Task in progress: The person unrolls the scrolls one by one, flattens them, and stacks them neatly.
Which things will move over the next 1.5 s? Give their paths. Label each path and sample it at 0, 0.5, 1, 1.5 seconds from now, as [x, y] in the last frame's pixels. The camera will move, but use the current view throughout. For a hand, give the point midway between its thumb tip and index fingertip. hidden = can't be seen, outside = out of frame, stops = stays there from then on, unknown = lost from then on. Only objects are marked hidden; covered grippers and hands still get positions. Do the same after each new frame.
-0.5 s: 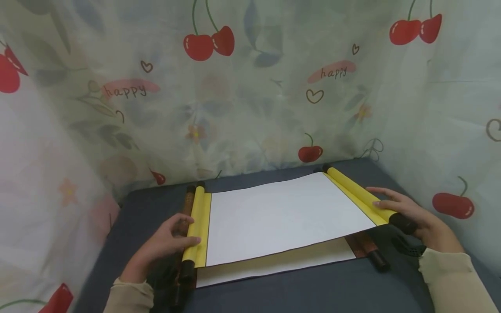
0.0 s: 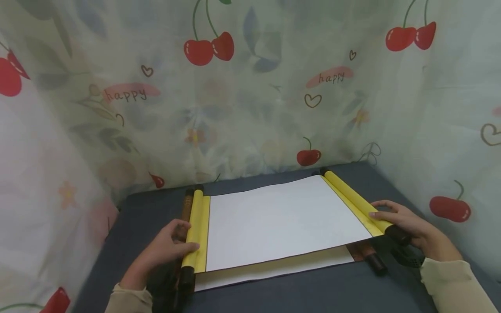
left hand: [198, 233] [199, 238] [198, 245] [198, 246]
right hand: [365, 209] [365, 215] [363, 220] [362, 221]

